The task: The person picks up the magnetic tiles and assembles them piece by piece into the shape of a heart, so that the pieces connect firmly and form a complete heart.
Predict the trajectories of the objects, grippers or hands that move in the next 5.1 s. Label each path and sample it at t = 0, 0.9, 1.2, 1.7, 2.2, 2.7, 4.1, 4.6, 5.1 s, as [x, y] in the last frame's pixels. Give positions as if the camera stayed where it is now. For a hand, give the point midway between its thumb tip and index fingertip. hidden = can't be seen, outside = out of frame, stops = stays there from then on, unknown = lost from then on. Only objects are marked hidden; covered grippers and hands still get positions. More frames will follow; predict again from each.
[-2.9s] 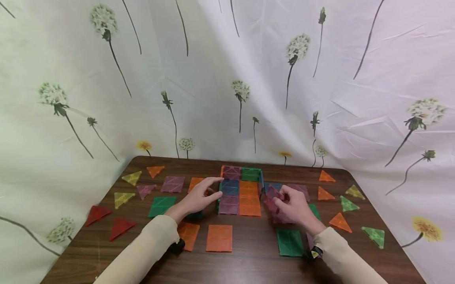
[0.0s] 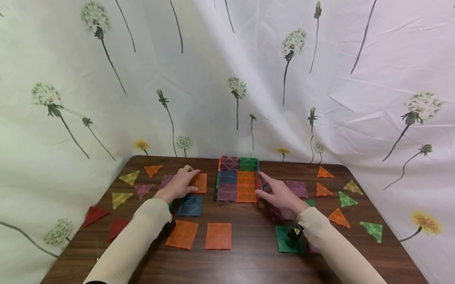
orange square tile: [199, 183] [216, 171] [237, 180] [251, 193] [251, 195] stops
blue square tile: [191, 206] [191, 206] [191, 206] [191, 206] [191, 206] [191, 206] [194, 201] [213, 196] [233, 196]
left hand: [191, 179] [209, 169] [231, 177] [241, 188] [242, 191] [238, 187] [189, 199] [205, 197] [226, 195]

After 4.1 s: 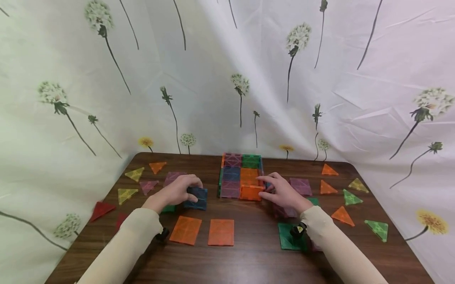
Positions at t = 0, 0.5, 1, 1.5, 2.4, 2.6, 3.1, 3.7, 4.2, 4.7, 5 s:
blue square tile: [196, 198] [215, 194] [235, 193] [233, 193] [229, 193] stops
blue square tile: [269, 185] [269, 185] [269, 185] [269, 185] [269, 185] [269, 185] [275, 185] [277, 160] [252, 162] stops
left hand: [192, 196] [208, 194] [228, 192] [227, 189] [217, 179] [215, 178] [213, 178] [213, 179] [213, 178] [213, 177] [200, 175]
right hand: [249, 186] [249, 187] [249, 187] [249, 188] [249, 189] [251, 182] [265, 185] [265, 164] [241, 163] [245, 162] [245, 163]

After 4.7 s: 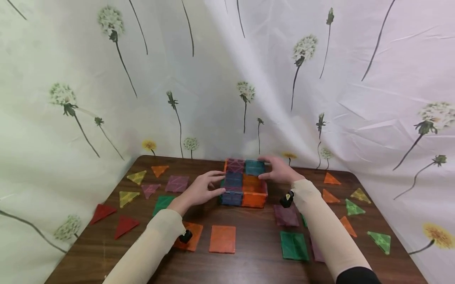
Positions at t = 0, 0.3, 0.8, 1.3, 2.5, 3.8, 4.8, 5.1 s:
purple square tile: [177, 184] [177, 184] [181, 184] [182, 183] [222, 166] [236, 165] stops
purple square tile: hidden hidden hidden hidden hidden hidden [291, 179] [266, 182]
left hand: [217, 182] [204, 179] [173, 187] [174, 187] [216, 167] [220, 174] [217, 178] [217, 178]
right hand: [249, 168] [249, 168] [249, 169] [249, 169] [249, 169] [267, 181] [277, 183] [253, 185]

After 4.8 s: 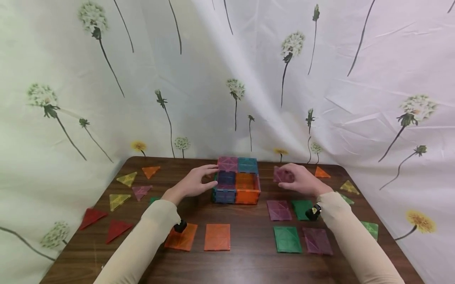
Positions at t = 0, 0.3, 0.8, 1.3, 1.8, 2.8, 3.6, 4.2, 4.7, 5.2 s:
multicolored magnetic tile box: [237, 181] [237, 181] [237, 181] [237, 181] [237, 181] [237, 181] [237, 181] [237, 181] [237, 179] [232, 170]
orange square tile: [247, 197] [247, 197] [247, 197] [247, 197] [247, 197] [247, 197] [247, 197] [247, 197] [247, 197] [241, 185]
blue square tile: [225, 196] [225, 196] [225, 196] [225, 196] [225, 196] [225, 196] [225, 196] [225, 196] [225, 196] [221, 185]
blue square tile: [247, 165] [247, 165] [247, 165] [247, 165] [247, 165] [247, 165] [247, 165] [247, 165] [247, 165] [242, 155]
purple square tile: [227, 163] [227, 163] [227, 163] [227, 163] [227, 163] [227, 163] [227, 163] [227, 163] [227, 163] [223, 154]
purple square tile: [282, 174] [259, 178] [252, 181] [250, 181] [249, 180] [250, 180] [249, 180] [248, 180] [248, 180] [242, 169]
green square tile: [154, 201] [154, 201] [154, 201] [154, 201] [154, 201] [171, 205] [228, 180] [229, 179] [227, 179] [222, 168]
left hand: [210, 176] [209, 176] [209, 177] [209, 177] [180, 188] [166, 207] [222, 181] [218, 181] [211, 182] [207, 175]
right hand: [269, 179] [245, 182] [240, 185] [242, 184] [242, 184] [244, 184] [243, 183] [251, 181] [248, 185] [241, 176]

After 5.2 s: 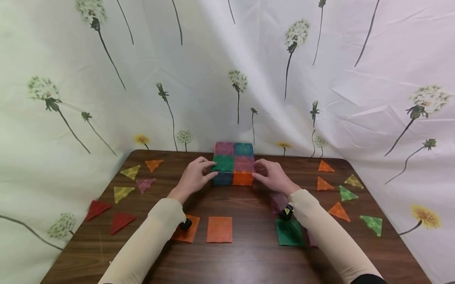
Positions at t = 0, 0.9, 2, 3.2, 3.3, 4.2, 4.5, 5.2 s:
purple triangle tile: [144, 185] [144, 185] [151, 185] [155, 184] [159, 183] [207, 185] [222, 187] [237, 190]
orange triangle tile: [323, 185] [323, 185] [322, 185] [319, 184] [315, 178] [251, 194] [247, 194] [243, 195]
left hand: [208, 169] [200, 169] [141, 188] [150, 186] [153, 184] [202, 187] [216, 189] [228, 190]
right hand: [243, 171] [248, 168] [310, 184] [310, 183] [305, 179] [243, 195] [240, 195] [235, 196]

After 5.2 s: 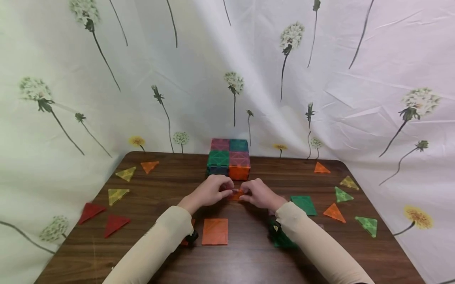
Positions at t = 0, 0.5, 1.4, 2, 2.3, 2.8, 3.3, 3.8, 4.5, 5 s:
red triangle tile: [114, 224] [114, 224] [114, 224] [114, 224] [126, 218] [144, 209] [149, 204] [182, 191] [215, 196] [219, 196]
left hand: [224, 191] [223, 193] [163, 202] [122, 220] unknown

